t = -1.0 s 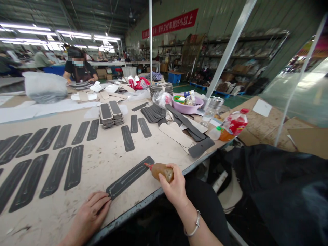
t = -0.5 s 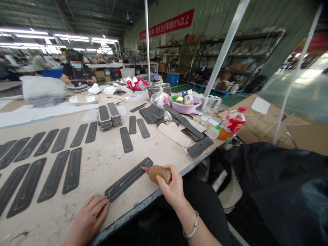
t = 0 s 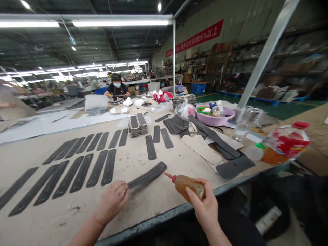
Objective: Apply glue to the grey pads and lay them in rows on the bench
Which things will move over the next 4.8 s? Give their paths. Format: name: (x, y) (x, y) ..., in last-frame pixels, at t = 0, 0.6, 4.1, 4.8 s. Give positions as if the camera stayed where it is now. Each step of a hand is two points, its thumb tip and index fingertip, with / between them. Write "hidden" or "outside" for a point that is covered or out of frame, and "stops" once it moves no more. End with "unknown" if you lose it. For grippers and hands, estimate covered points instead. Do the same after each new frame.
amber glue bottle with red nozzle: (188, 187) (188, 189) (243, 188) (223, 187)
long grey pad: (147, 177) (118, 129) (138, 149) (138, 149)
left hand: (125, 189)/(127, 190) (104, 129)/(102, 132) (194, 146)/(191, 144) (190, 154)/(190, 156)
right hand: (189, 188)/(194, 183) (190, 188)/(195, 182) (260, 191)/(250, 187) (233, 187)/(233, 184)

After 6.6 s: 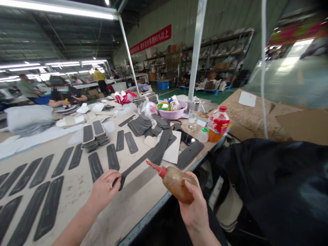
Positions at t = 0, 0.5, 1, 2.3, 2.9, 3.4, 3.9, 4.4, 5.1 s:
amber glue bottle with red nozzle: (178, 184) (138, 211) (105, 236) (130, 216) (110, 242) (148, 205) (121, 225) (151, 191) (148, 203)
long grey pad: (138, 163) (114, 210) stops
left hand: (119, 178)/(121, 178) (88, 241)/(97, 231) (87, 243)/(96, 239) outside/(93, 242) outside/(94, 241) (86, 245)/(92, 239) (85, 243)/(92, 239) (86, 242)/(91, 237) (84, 240)/(91, 241)
right hand: (187, 182)/(187, 175) (137, 213)/(147, 197) (109, 242)/(109, 227) (131, 218)/(136, 205) (114, 244)/(114, 229) (150, 206)/(152, 197) (126, 231)/(125, 218) (152, 193)/(156, 186) (148, 204)/(154, 194)

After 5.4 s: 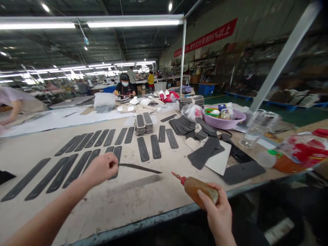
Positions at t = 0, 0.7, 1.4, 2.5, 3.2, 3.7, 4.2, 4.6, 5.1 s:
amber glue bottle with red nozzle: (200, 192) (197, 192) (205, 189) (222, 192) (162, 204) (175, 197) (195, 189) (164, 205) (168, 210)
long grey pad: (138, 167) (127, 157) (131, 157) stops
long grey pad: (204, 152) (204, 152) (204, 152) (183, 174) (161, 187) stops
left hand: (116, 164)/(116, 169) (120, 169)/(119, 170) (149, 162)/(148, 164) (163, 183)/(164, 183) (138, 206)/(143, 203) stops
right hand: (202, 190)/(208, 187) (199, 191)/(205, 186) (210, 191)/(215, 186) (226, 191)/(232, 188) (164, 211)/(166, 199) (178, 203)/(179, 194) (196, 191)/(201, 186) (166, 211)/(169, 199) (171, 216)/(172, 206)

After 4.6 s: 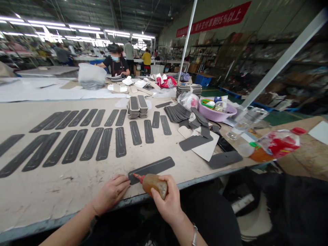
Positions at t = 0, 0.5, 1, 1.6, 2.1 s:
amber glue bottle with red nozzle: (154, 185) (158, 190) (187, 176) (183, 175) (190, 171)
right hand: (156, 190)/(159, 180) (160, 194)/(162, 186) (187, 178)/(192, 173) (185, 177)/(189, 172) (190, 173)/(195, 169)

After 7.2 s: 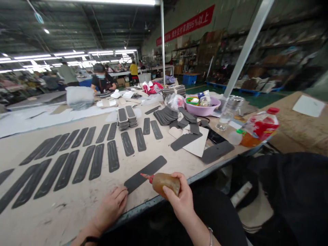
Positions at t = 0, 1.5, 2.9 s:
amber glue bottle with red nozzle: (165, 184) (160, 182) (168, 173)
right hand: (166, 187)/(172, 178) (162, 184)/(164, 176) (170, 178)/(171, 171)

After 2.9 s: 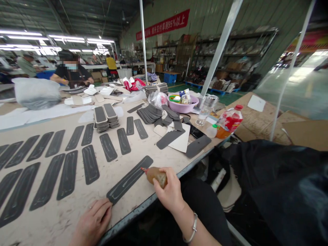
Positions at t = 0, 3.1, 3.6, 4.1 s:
amber glue bottle with red nozzle: (156, 176) hidden (160, 175) (186, 167)

